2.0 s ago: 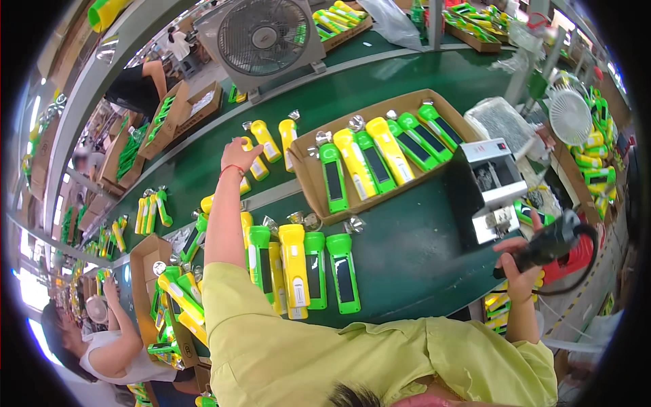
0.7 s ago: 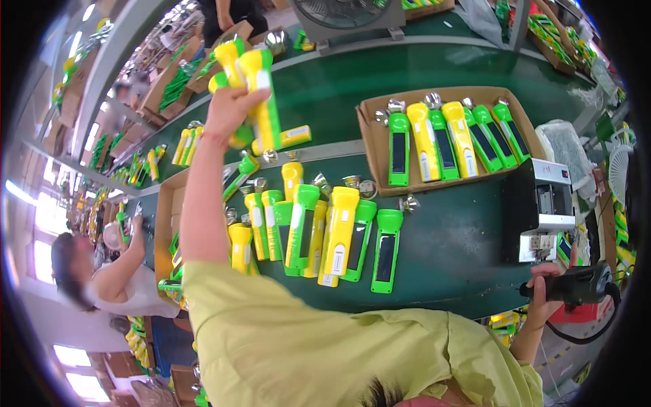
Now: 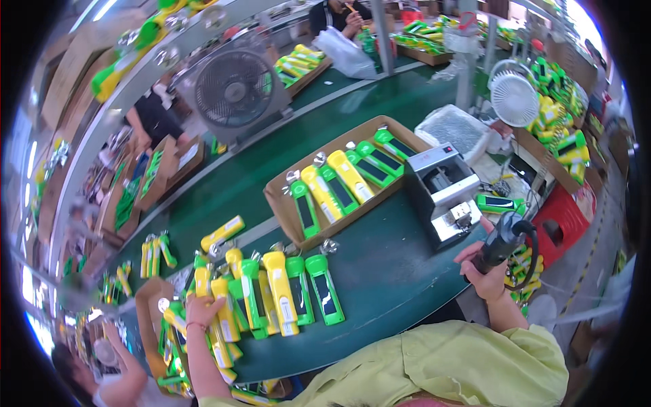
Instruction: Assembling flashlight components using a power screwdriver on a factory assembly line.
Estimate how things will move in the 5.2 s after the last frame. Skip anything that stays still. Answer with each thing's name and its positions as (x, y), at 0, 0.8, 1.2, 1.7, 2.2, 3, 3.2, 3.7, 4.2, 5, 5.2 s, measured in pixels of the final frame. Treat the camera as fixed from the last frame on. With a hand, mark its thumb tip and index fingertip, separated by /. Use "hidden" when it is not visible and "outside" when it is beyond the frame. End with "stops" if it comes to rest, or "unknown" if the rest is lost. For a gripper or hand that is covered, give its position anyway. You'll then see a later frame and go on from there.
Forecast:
black power screwdriver: (500, 242) (515, 234) (517, 231) (526, 218) (536, 178) (504, 167) (512, 177) (490, 190) (491, 209) (504, 173) (507, 179)
green and yellow solar flashlight: (223, 233) (223, 203) (383, 280) (411, 280) (425, 275) (426, 276) (425, 275) (425, 275) (428, 272) (440, 267) (439, 267)
left hand: (223, 300)/(211, 298) (233, 215)/(226, 198) (410, 291)/(404, 264) (427, 287)/(427, 263) (447, 279)/(437, 265) (448, 281)/(439, 262) (449, 280)/(440, 260) (449, 280)/(439, 261) (444, 282)/(437, 263) (416, 294)/(416, 267) (413, 292)/(413, 267)
right hand: (466, 262)/(486, 219) (477, 244)/(509, 204) (484, 243)/(488, 227) (493, 240)/(505, 221) (496, 201)/(511, 173) (468, 195)/(484, 172) (473, 205)/(488, 182) (455, 225)/(472, 198) (452, 231)/(472, 206) (470, 196)/(489, 167) (474, 201)/(489, 178)

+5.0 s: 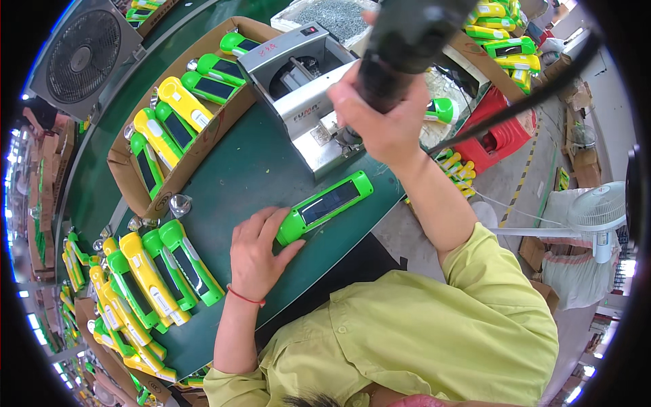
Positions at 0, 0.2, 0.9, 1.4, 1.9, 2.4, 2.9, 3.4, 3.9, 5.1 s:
black power screwdriver: (399, 49) (407, 58) (457, 151) (449, 111) (403, 38) (409, 84) (394, 96) (485, 89) (430, 44) (445, 122)
green and yellow solar flashlight: (317, 209) (318, 208) (317, 208) (319, 203) (350, 184) (357, 187) (352, 189) (347, 175) (343, 175) (338, 185)
left hand: (300, 245)/(286, 211) (296, 243)/(284, 211) (295, 241)/(283, 210) (297, 245)/(288, 207) (335, 223)/(320, 188) (347, 218)/(333, 185) (346, 218)/(332, 186) (332, 213)/(317, 184) stops
right hand: (334, 93)/(366, 40) (342, 102)/(369, 59) (368, 165)/(385, 147) (379, 149)/(413, 85) (334, 100)/(358, 60) (332, 139)/(359, 100) (326, 148)/(351, 97) (385, 104)/(434, 44) (337, 101)/(364, 78) (346, 163)/(390, 95)

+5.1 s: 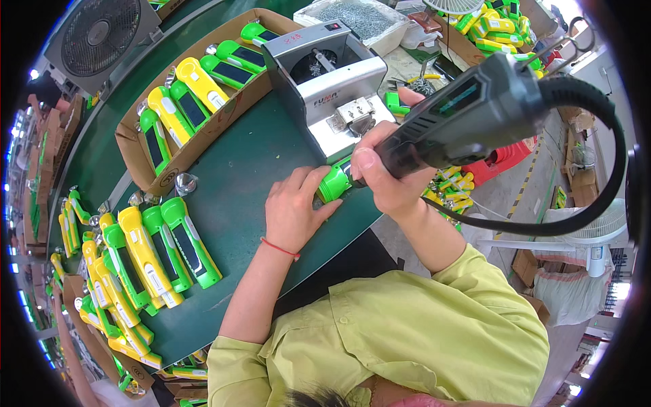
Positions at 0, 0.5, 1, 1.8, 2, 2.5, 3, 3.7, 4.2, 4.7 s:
black power screwdriver: (458, 120) (432, 165) (400, 153) (420, 139) (439, 128) (470, 117) (483, 56) (411, 53) (394, 70) (402, 99)
green and yellow solar flashlight: (348, 176) (353, 173) (339, 180) (145, 150) (139, 153) stops
green and yellow solar flashlight: (190, 242) (190, 242) (190, 242) (190, 242) (190, 242) (256, 223) (299, 209) (305, 209) (310, 208) (317, 206)
left hand: (334, 202)/(326, 173) (337, 206)/(330, 172) (336, 200)/(331, 169) (128, 147)/(144, 130) (139, 186)/(159, 162) (290, 238)/(285, 201) (342, 205)/(326, 179) (349, 202)/(333, 177) (353, 203)/(337, 178) (365, 201)/(345, 178)
right hand: (363, 150)/(408, 92) (348, 182)/(376, 134) (339, 169)/(375, 126) (348, 179)/(378, 113) (369, 161)/(405, 99) (404, 149)/(416, 129) (407, 78)/(452, 39) (355, 92)/(379, 43) (340, 122)/(367, 94) (347, 137)/(368, 100)

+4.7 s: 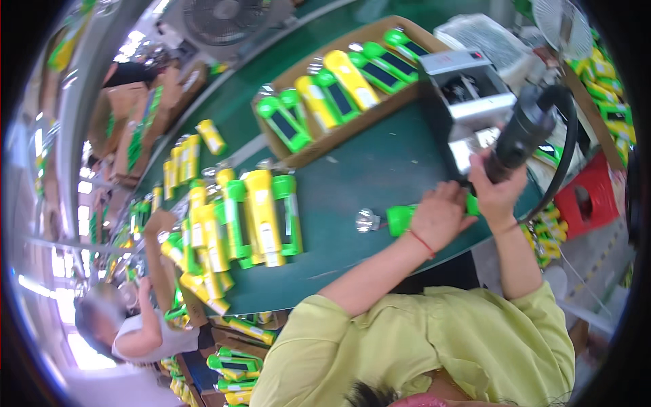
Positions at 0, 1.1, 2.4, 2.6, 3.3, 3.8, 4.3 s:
black power screwdriver: (521, 134) (529, 138) (527, 85) (556, 118) (507, 183) (494, 154) (567, 98)
green and yellow solar flashlight: (432, 214) (428, 211) (433, 208) (430, 209) (432, 207) (424, 210) (467, 204)
left hand: (473, 220)/(461, 194) (467, 217)/(462, 187) (431, 224)/(426, 196) (429, 222)/(426, 195) (427, 226)/(424, 198) (391, 237)/(396, 206) (433, 233)/(438, 199)
right hand: (473, 158)/(495, 130) (481, 154)/(496, 146) (488, 114)/(513, 91) (498, 141)/(522, 111) (464, 191)/(495, 159) (465, 181)/(494, 141) (500, 119)/(528, 97)

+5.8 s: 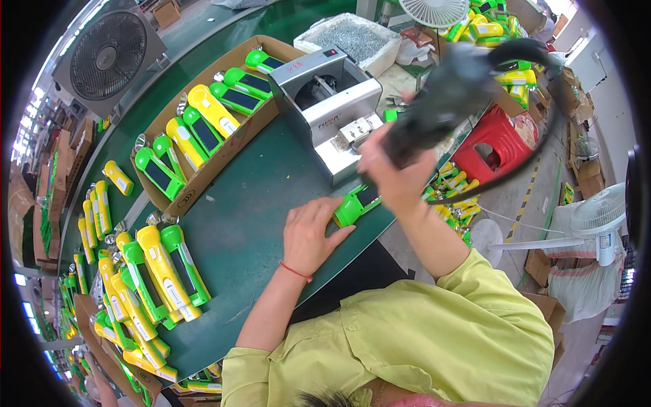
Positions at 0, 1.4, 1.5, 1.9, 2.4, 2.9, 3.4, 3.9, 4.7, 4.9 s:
black power screwdriver: (435, 107) (430, 147) (431, 148) (444, 149) (446, 144) (382, 174) (333, 147) (231, 137) (226, 211) (226, 217)
green and yellow solar flashlight: (364, 198) (348, 202) (348, 204) (345, 199) (342, 203) (339, 207) (358, 190) (364, 196) stops
cardboard box heaped with flashlights: (493, 46) (493, 46) (493, 46) (493, 46) (493, 46) (493, 46) (493, 46) (493, 46) (480, 42) (466, 32)
right hand: (363, 145)/(392, 112) (348, 185)/(362, 177) (349, 188)/(379, 143) (354, 182)/(386, 126) (350, 181)/(363, 173) (331, 204)/(353, 155) (316, 196)/(335, 143) (436, 240)/(427, 216) (495, 86)/(495, 88) (481, 71)/(485, 75)

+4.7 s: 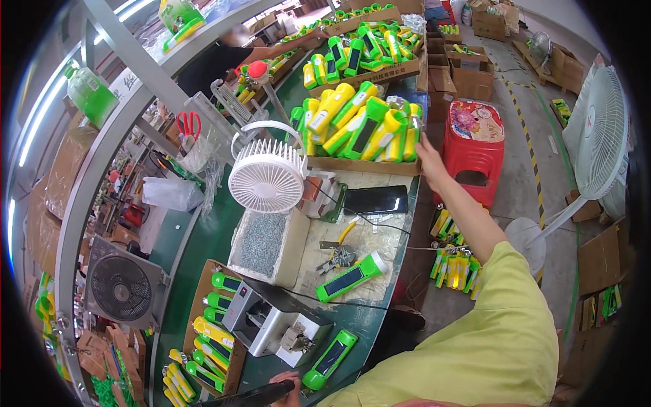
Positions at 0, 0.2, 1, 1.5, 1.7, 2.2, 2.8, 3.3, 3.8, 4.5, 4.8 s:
black power screwdriver: (249, 397) (252, 397) (258, 387) outside (245, 391) (258, 338) (322, 358) (327, 342) (308, 342) (333, 335) (327, 334)
green and yellow solar flashlight: (205, 375) (205, 375) (205, 375) (205, 375) (205, 375) (205, 375) (205, 375) (209, 373) (211, 357) stops
cardboard box heaped with flashlights: (361, 130) (344, 131) (279, 119) (259, 120) (240, 125) hidden hidden hidden hidden hidden hidden
yellow flashlight: (178, 357) (178, 357) (178, 357) (178, 357) (178, 357) (178, 357) (178, 357) (178, 357) (178, 357) (185, 344) (182, 344)
left hand: (297, 380)/(293, 377) (300, 381)/(295, 377) (299, 384)/(291, 378) (299, 382)/(291, 377) (295, 377)/(290, 375) (322, 369)/(314, 367) outside (215, 363)/(193, 362) (228, 347)/(202, 338) (194, 340)/(192, 349) (194, 347)/(187, 353)
right hand: (415, 144)/(420, 137) (392, 141)/(403, 132) (298, 140)/(299, 140) (309, 141)/(308, 144) (365, 151)/(359, 145) (292, 392)/(273, 354) (329, 382)/(321, 358) (328, 369)/(326, 352) (304, 374)/(303, 335) (319, 362)/(316, 320) (313, 361)/(315, 308)

